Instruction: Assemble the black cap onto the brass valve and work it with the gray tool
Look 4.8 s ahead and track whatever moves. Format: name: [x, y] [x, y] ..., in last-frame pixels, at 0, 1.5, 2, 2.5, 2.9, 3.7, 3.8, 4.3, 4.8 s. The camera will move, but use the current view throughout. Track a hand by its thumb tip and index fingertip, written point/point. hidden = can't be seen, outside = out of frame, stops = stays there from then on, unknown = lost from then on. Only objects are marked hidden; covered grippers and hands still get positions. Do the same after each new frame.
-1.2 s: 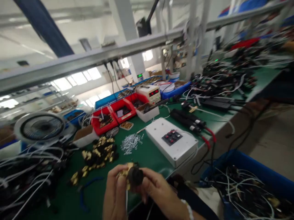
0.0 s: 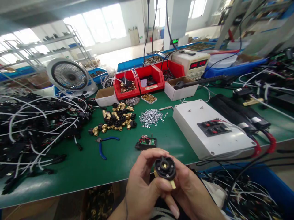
brass valve: [165, 173] [167, 158] [154, 169] [155, 172] [158, 161] [176, 182] [175, 174] [156, 154] [156, 155]
black cap housing with white cable: [146, 143] [148, 142] [136, 141] [140, 147] [146, 144] [165, 154] [162, 148] [148, 143] [149, 143]
left hand: [173, 179]/[165, 156] [157, 145]/[148, 134] [127, 137]/[136, 133] [140, 152]/[137, 126] [156, 166]/[136, 129] [174, 182]/[153, 146] [174, 181]/[153, 145] [154, 153]/[147, 136] [154, 157]/[147, 137]
right hand: [181, 164]/[155, 156] [168, 163]/[164, 151] [160, 176]/[151, 154] [160, 172]/[151, 153] [162, 164]/[155, 146] [188, 133]/[166, 133] [186, 131]/[164, 137] [186, 107]/[188, 102] [182, 109]/[186, 108]

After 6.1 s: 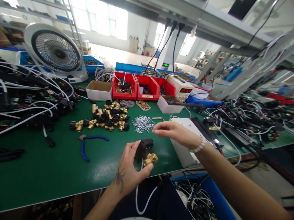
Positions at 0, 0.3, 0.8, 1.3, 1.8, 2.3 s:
brass valve: [150, 159] [151, 160] [150, 159] [152, 159] [152, 156] [146, 141]
black cap housing with white cable: [145, 148] [145, 148] [145, 148] [147, 148] [153, 145] [144, 131]
small metal pin: [153, 131] [153, 137] [150, 125] [148, 118] [149, 115] [151, 114]
left hand: [149, 162]/[143, 141] [149, 163]/[143, 142] [149, 164]/[144, 141] [149, 165]/[145, 141] [149, 162]/[158, 140] [145, 143]/[145, 126]
right hand: [152, 131]/[152, 134] [154, 135]/[153, 138] [145, 129]/[144, 125] [146, 117]/[147, 119] [148, 113]/[147, 114] [149, 112]/[149, 114]

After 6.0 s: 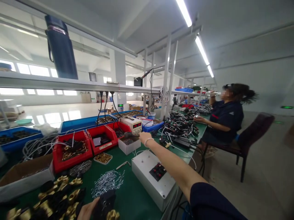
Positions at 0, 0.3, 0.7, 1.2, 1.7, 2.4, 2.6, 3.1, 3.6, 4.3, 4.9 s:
black cap housing with white cable: hidden [108, 214] outside [102, 219] [105, 214] [105, 213] outside outside outside [106, 215] [106, 215]
gray mallet: [133, 139] [132, 133] [127, 207] [129, 194] [135, 182] [142, 168] [126, 210] [103, 202] outside [132, 168] [146, 171]
right hand: [136, 139]/[138, 136] [137, 142]/[139, 148] [145, 217]/outside [142, 212]/[156, 219] unknown

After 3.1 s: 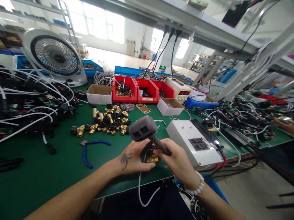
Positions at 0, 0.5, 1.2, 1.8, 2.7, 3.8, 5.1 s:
brass valve: [153, 159] [152, 160] [153, 157] [153, 156] [153, 157] [153, 153] [145, 153]
black cap housing with white cable: [148, 150] [149, 148] [150, 145] [151, 144] [149, 147] [149, 144] [143, 143]
gray mallet: [151, 136] [142, 149] [194, 126] [207, 137] [178, 148] [182, 142] [178, 138]
left hand: [152, 165]/[156, 143] [154, 166]/[157, 148] [154, 163]/[154, 140] [153, 163]/[154, 140] [153, 163]/[155, 141] [154, 160]/[152, 138] [145, 156]/[142, 141]
right hand: [157, 150]/[154, 148] [157, 153]/[150, 152] [193, 149]/[183, 148] [201, 156]/[196, 167] [188, 165]/[194, 179] [177, 164]/[177, 164] [173, 158]/[163, 157]

